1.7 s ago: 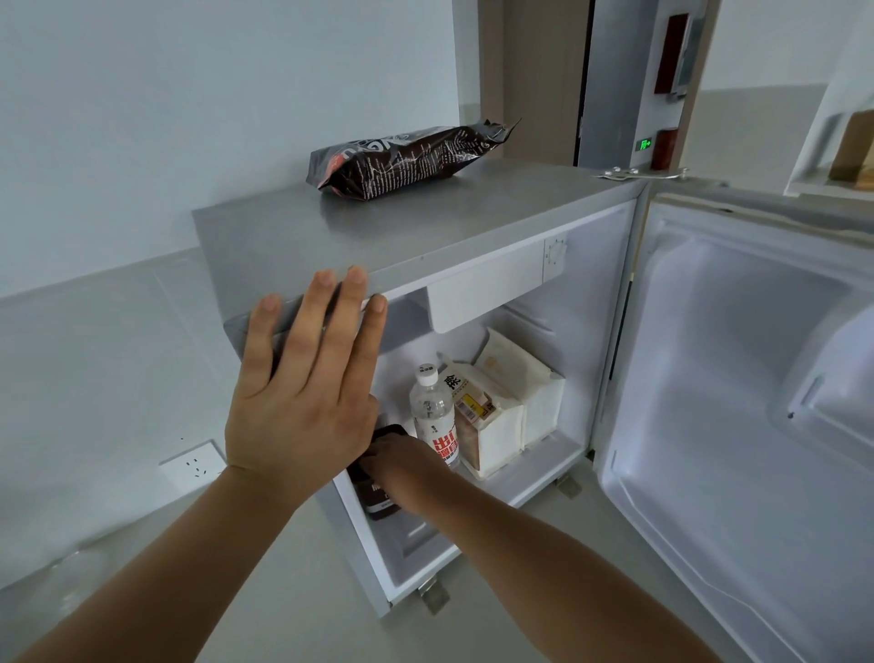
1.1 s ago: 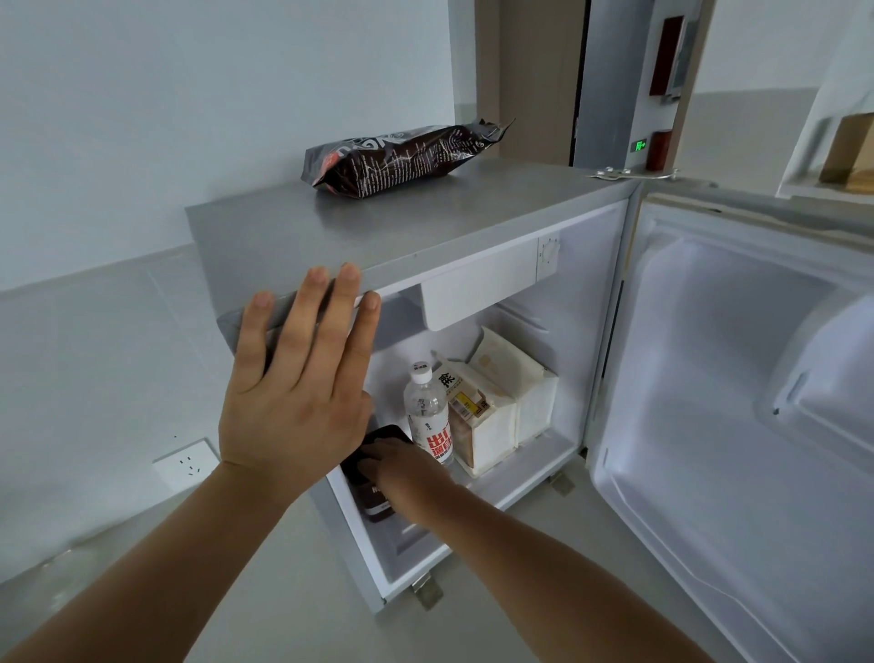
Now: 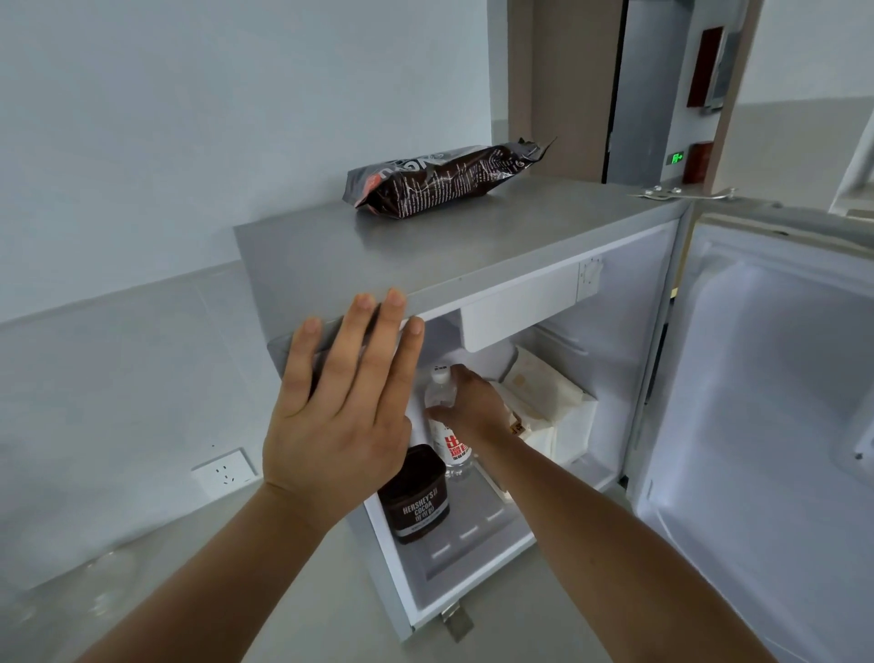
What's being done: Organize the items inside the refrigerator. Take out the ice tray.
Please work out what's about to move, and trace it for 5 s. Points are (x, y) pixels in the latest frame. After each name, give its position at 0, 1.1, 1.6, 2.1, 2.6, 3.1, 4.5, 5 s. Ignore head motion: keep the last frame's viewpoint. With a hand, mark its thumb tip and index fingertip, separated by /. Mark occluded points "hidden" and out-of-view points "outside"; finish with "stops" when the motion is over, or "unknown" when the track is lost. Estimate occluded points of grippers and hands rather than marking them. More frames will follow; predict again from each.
clear water bottle with red and white label: (448, 424) (449, 459) stops
white plastic ice tray: hidden hidden hidden hidden hidden hidden (389, 355) (424, 381)
left hand: (382, 380)/(402, 305) (377, 379)/(401, 307) (373, 381)/(399, 307) (377, 383)/(400, 307) (376, 381)/(397, 306) (374, 380)/(396, 307) (409, 514)/(394, 474) (393, 528)/(363, 510)
right hand: (423, 411)/(446, 380) (418, 514)/(419, 480) (411, 504)/(411, 489) (430, 497)/(430, 482) (507, 483)/(508, 464) (520, 466)/(561, 437) (380, 367)/(390, 333) (434, 416)/(442, 410)

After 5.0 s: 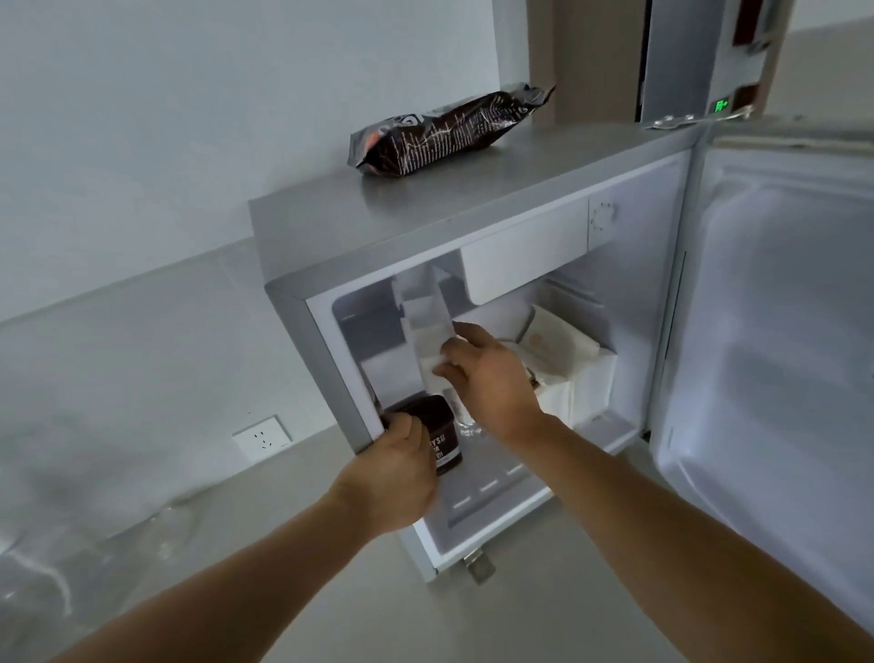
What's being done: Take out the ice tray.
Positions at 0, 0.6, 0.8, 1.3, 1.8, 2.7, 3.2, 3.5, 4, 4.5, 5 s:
white plastic ice tray: (433, 335) (489, 396) (533, 412) (548, 563) outside (191, 623) (208, 609) (211, 618) (202, 624) (195, 628) outside
left hand: (410, 474)/(381, 458) (406, 466)/(387, 462) (449, 485)/(441, 468) (526, 530)/(501, 455) outside/(320, 649) (213, 633)/(200, 577) (217, 623)/(210, 568) (213, 635)/(208, 577) (224, 632)/(221, 570) (233, 619)/(220, 556) (272, 549)/(264, 483)
right hand: (444, 368)/(452, 362) (532, 451)/(546, 453) (577, 468)/(589, 466) (633, 607)/(641, 605) outside/(436, 651) (326, 425)/(371, 423) (346, 423)/(387, 420) (344, 421)/(386, 422) (343, 423)/(386, 424) (341, 426)/(379, 432) (345, 445)/(367, 449)

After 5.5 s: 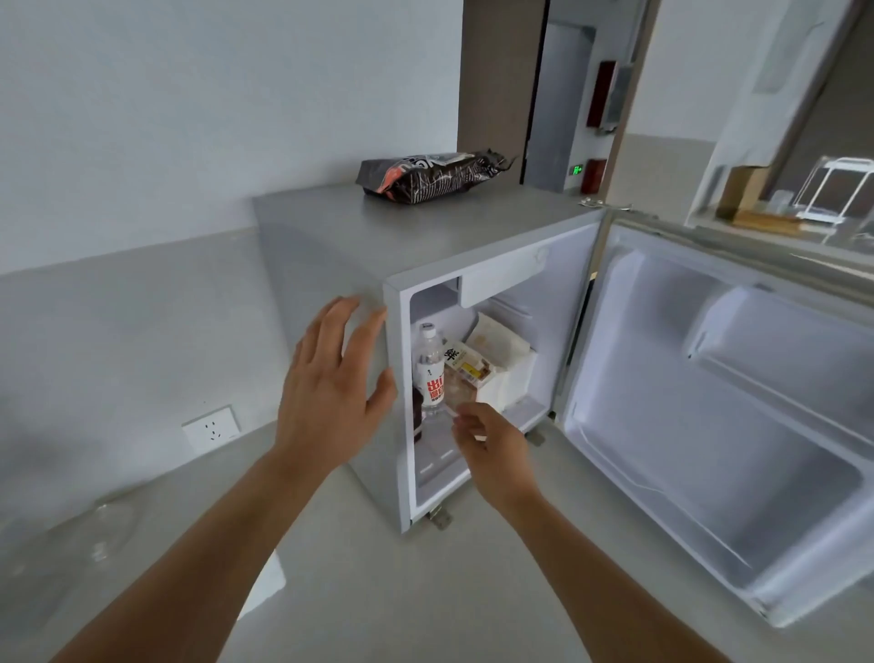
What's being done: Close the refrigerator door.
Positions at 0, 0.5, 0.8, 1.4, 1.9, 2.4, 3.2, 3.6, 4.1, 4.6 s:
silver mini fridge door: (717, 396) (717, 396) (717, 396) (767, 402) (714, 426) (635, 425) (531, 402) (525, 377) (535, 377) (542, 397)
left hand: (380, 365)/(369, 314) (414, 287)/(405, 256) (412, 279)/(406, 255) (412, 278)/(405, 253) (414, 282)/(405, 257) (413, 286)/(409, 257) (380, 272)/(405, 260) (384, 277)/(402, 260) (365, 330)/(335, 282) (320, 361)/(271, 292)
right hand: (460, 423)/(455, 411) (572, 408)/(569, 389) (708, 334)/(716, 305) (822, 332)/(863, 285) (803, 324)/(795, 320) (686, 338)/(659, 323) (482, 348)/(489, 303) (429, 320)/(442, 281) (428, 320)/(441, 278) (399, 338)/(409, 278)

